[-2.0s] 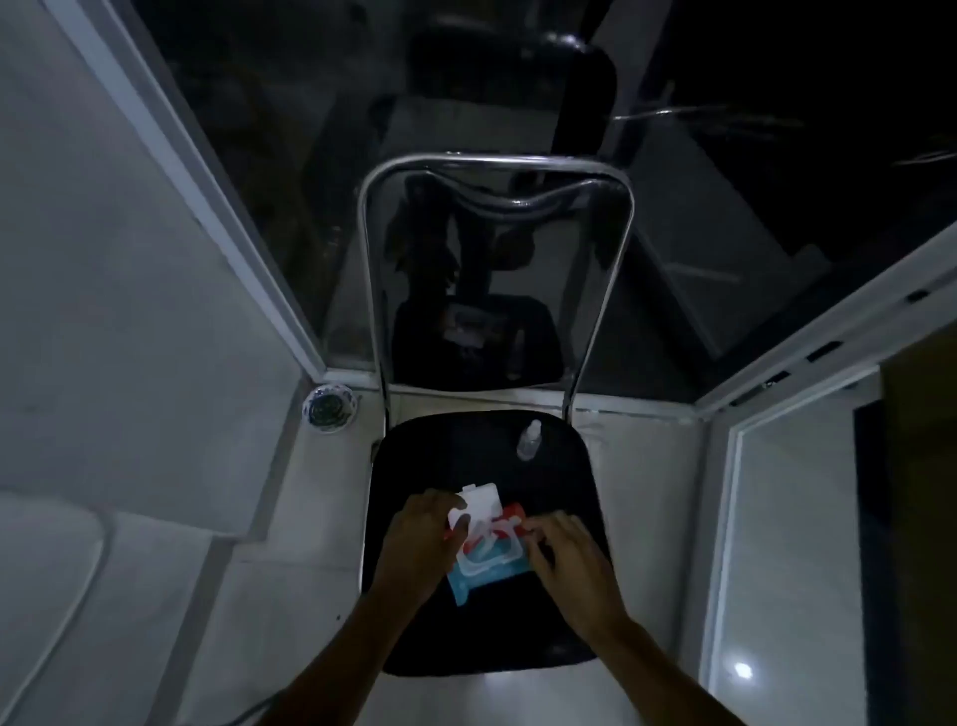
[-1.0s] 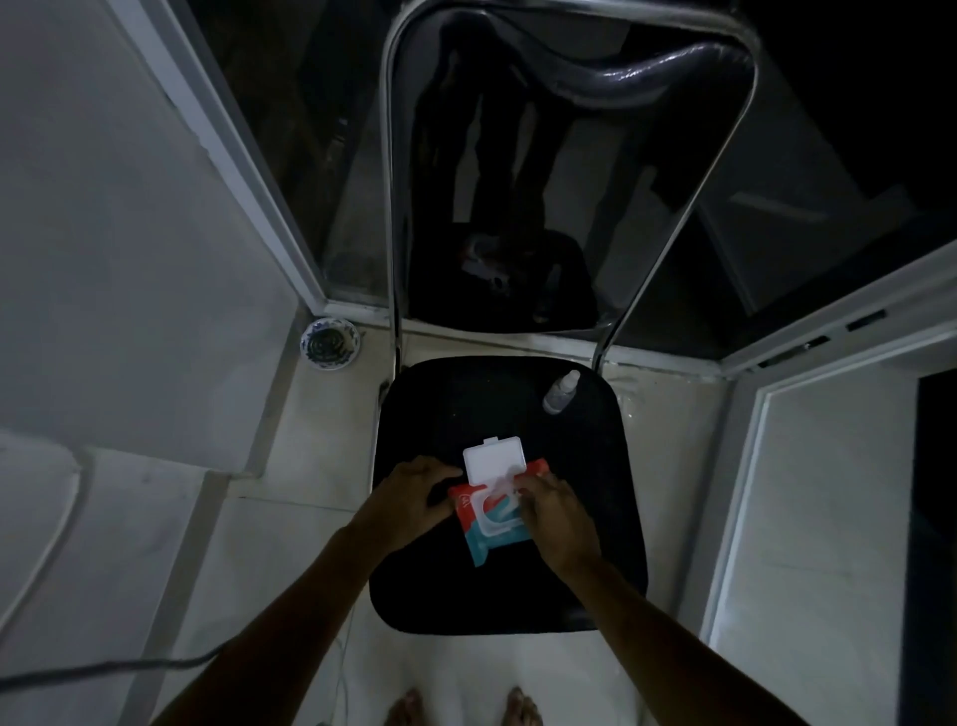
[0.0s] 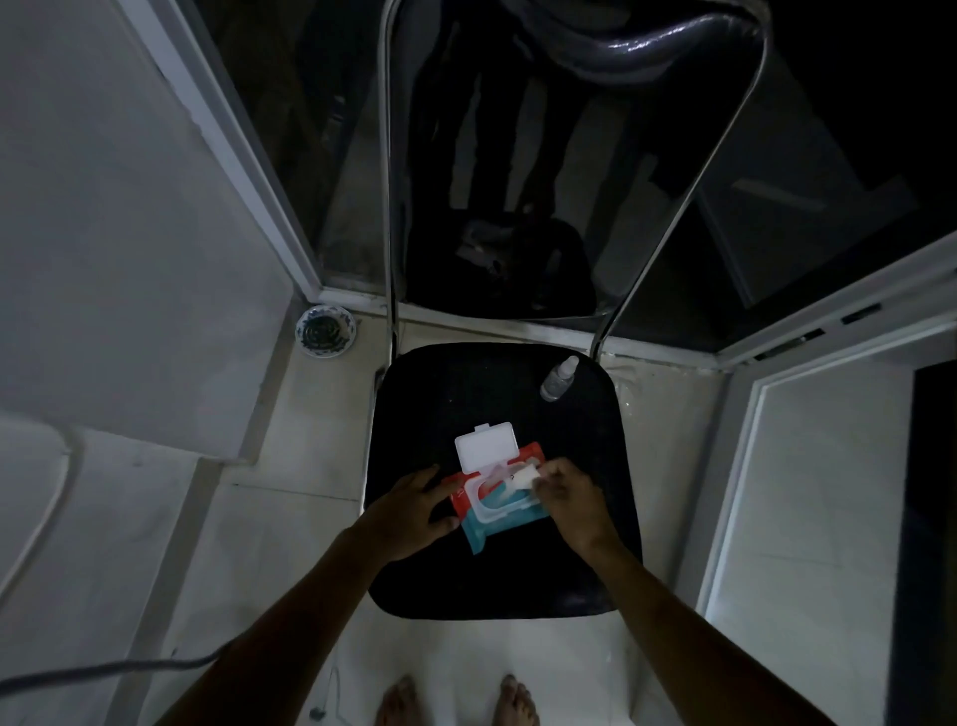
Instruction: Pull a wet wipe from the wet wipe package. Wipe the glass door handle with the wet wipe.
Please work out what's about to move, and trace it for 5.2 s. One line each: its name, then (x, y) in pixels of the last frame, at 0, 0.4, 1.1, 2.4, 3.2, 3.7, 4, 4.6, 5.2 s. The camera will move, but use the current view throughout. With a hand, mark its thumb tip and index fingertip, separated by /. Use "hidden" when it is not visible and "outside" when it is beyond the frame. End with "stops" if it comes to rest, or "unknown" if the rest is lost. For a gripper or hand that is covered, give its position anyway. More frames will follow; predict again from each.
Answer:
white wet wipe: (525, 476) (543, 467) hidden hidden hidden hidden hidden hidden hidden
red and teal wet wipe package with white flip lid: (501, 498) (504, 498) (538, 543) (538, 543) (538, 543) hidden hidden hidden hidden
left hand: (458, 518)/(462, 469) (454, 489)/(453, 464) unknown
right hand: (537, 480)/(536, 478) (561, 454)/(556, 453) unknown

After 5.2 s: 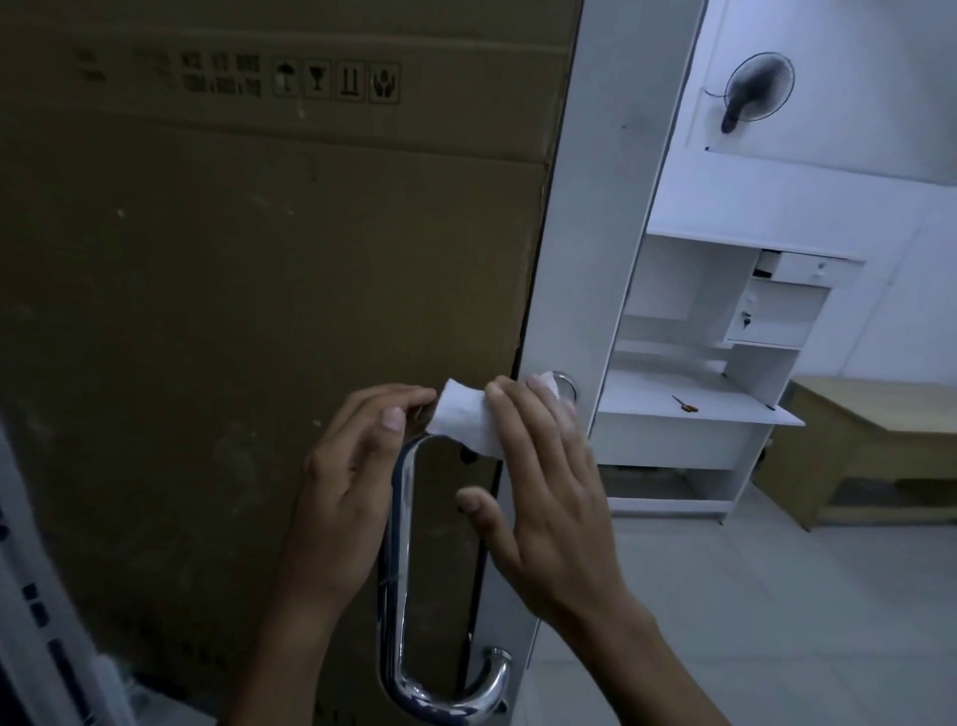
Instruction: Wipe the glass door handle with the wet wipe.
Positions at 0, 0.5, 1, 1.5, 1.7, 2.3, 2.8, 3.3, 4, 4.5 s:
white wet wipe: (481, 415) (439, 405) (481, 418) (527, 414) (562, 387) (571, 431) (434, 403) (397, 433) (382, 429) (369, 467)
left hand: (392, 405)/(436, 388) (382, 397)/(432, 388) (381, 400)/(428, 381) (392, 399)/(440, 386) (391, 397)/(443, 386) (387, 391)/(440, 385) (341, 378)/(412, 369) (310, 388)/(387, 384) (304, 415)/(363, 399) (287, 420)/(357, 413)
right hand: (465, 477)/(496, 386) (403, 448)/(456, 389) (444, 493)/(496, 395) (442, 457)/(559, 399) (532, 406)/(597, 384) (543, 421)/(519, 393) (416, 440)/(460, 389) (424, 483)/(404, 413) (426, 444)/(419, 410) (410, 483)/(394, 469)

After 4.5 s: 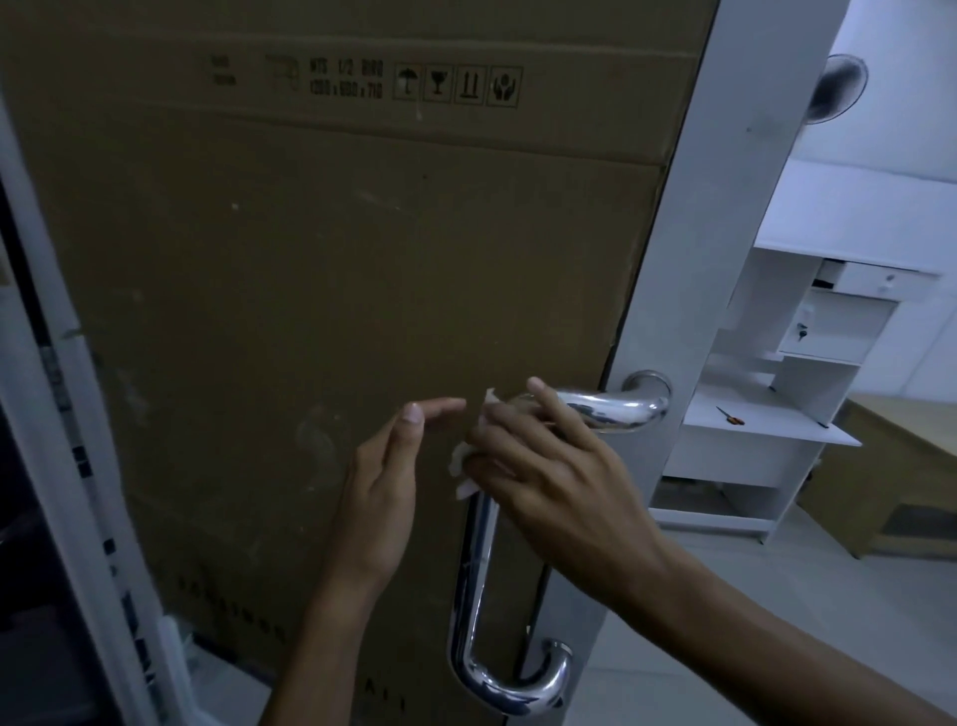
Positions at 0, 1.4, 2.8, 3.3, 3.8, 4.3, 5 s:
white wet wipe: (470, 452) (573, 414) hidden (511, 455) (477, 461) (510, 481) (492, 574)
left hand: (410, 401)/(465, 400) (509, 386)/(545, 379) (507, 420)/(515, 357) (496, 466)/(489, 407) (468, 426)/(527, 436) (532, 519)/(482, 444) (524, 604)/(467, 535)
right hand: (513, 469)/(488, 456) (585, 453)/(584, 410) (530, 432)/(517, 402) (581, 456)/(574, 390) (572, 470)/(573, 390) stops

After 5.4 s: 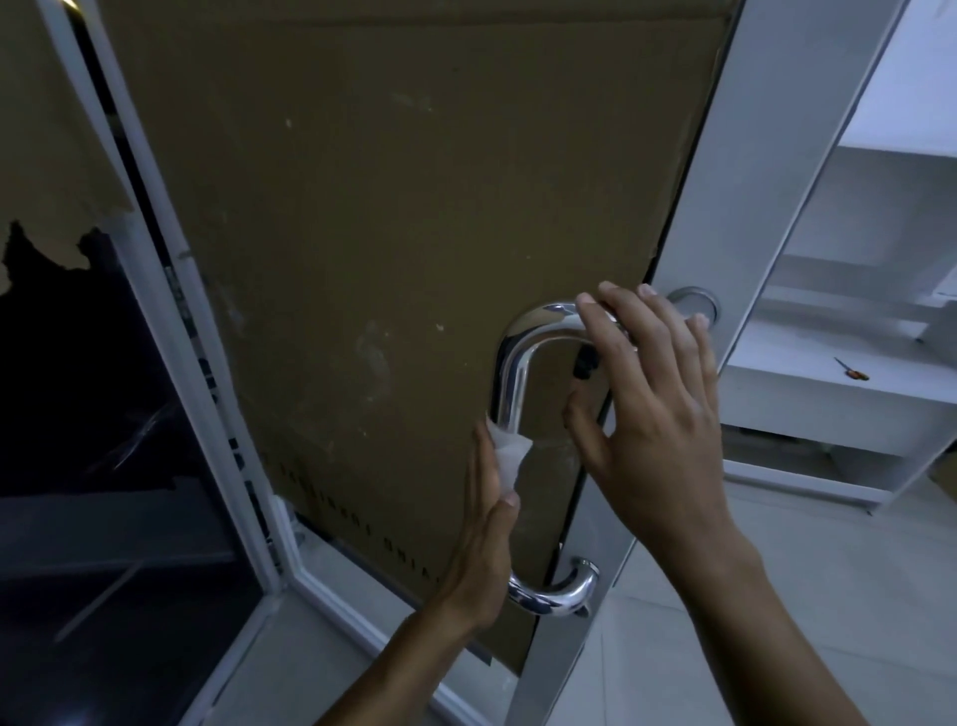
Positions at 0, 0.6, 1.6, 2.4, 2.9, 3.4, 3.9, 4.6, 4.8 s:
white wet wipe: (507, 454) (500, 484) (498, 465) (535, 434) (485, 438) (514, 449) (510, 369) (605, 326) (660, 317)
left hand: (516, 482)/(485, 421) (495, 496)/(511, 470) (411, 432)/(466, 421) (414, 401)/(469, 397) (411, 407)/(462, 401) (428, 400)/(474, 400) (431, 391)/(462, 362) (494, 370)/(517, 309) (498, 344)/(525, 293)
right hand: (589, 382)/(595, 295) (537, 523)/(525, 464) (462, 487)/(522, 438) (473, 451)/(498, 395) (477, 452)/(467, 434) (449, 474)/(485, 429) (477, 395)/(527, 344) (612, 349)/(655, 298) (663, 353)/(694, 294)

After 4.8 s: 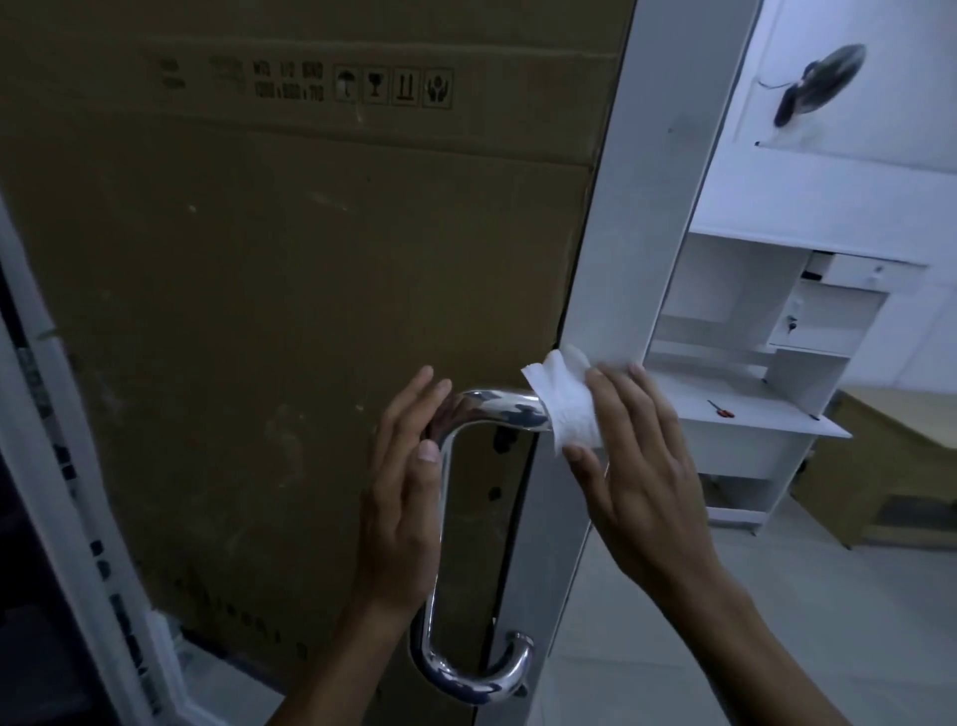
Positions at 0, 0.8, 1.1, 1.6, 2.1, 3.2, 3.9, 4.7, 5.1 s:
white wet wipe: (565, 397) (576, 381) (573, 408) (447, 431) (436, 532) (438, 536) (423, 649) (442, 675) (446, 681)
left hand: (423, 435)/(446, 382) (406, 419)/(454, 391) (369, 406)/(418, 381) (331, 434)/(380, 413) (328, 499)/(375, 487) (333, 513)/(381, 506) (388, 602)/(408, 590) (402, 622)/(422, 608) (403, 620)/(421, 610)
right hand: (571, 431)/(590, 374) (514, 426)/(538, 376) (430, 408)/(478, 398) (410, 497)/(413, 449) (397, 584)/(390, 556) (460, 496)/(397, 537) (415, 650)/(423, 673) (443, 684)/(446, 659) (442, 694)/(446, 660)

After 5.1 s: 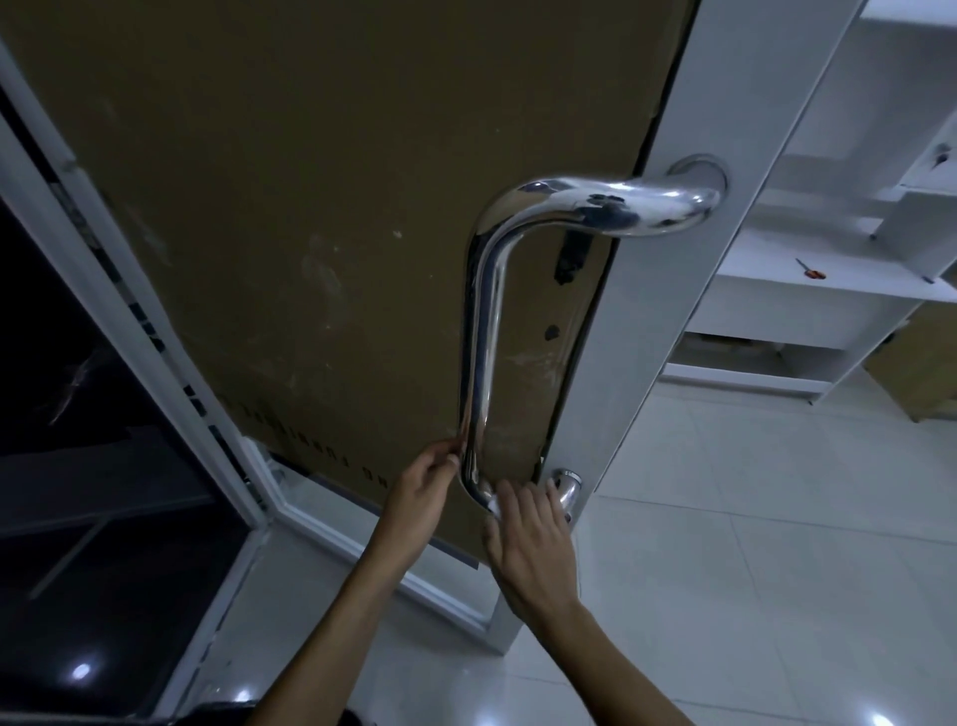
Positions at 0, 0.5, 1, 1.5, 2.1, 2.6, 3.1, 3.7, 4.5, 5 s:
white wet wipe: (495, 504) (517, 501) (540, 503) (538, 517) (526, 526) (549, 532) (508, 504) (519, 506) (523, 515) (537, 523)
right hand: (492, 515)/(495, 488) (523, 522)/(514, 496) (538, 532)/(554, 483) (567, 485)/(543, 476) (601, 502)/(546, 484) (564, 517)/(554, 499) (487, 512)/(523, 513) (515, 532)/(535, 510) (499, 536)/(541, 490) (582, 506)/(544, 478)

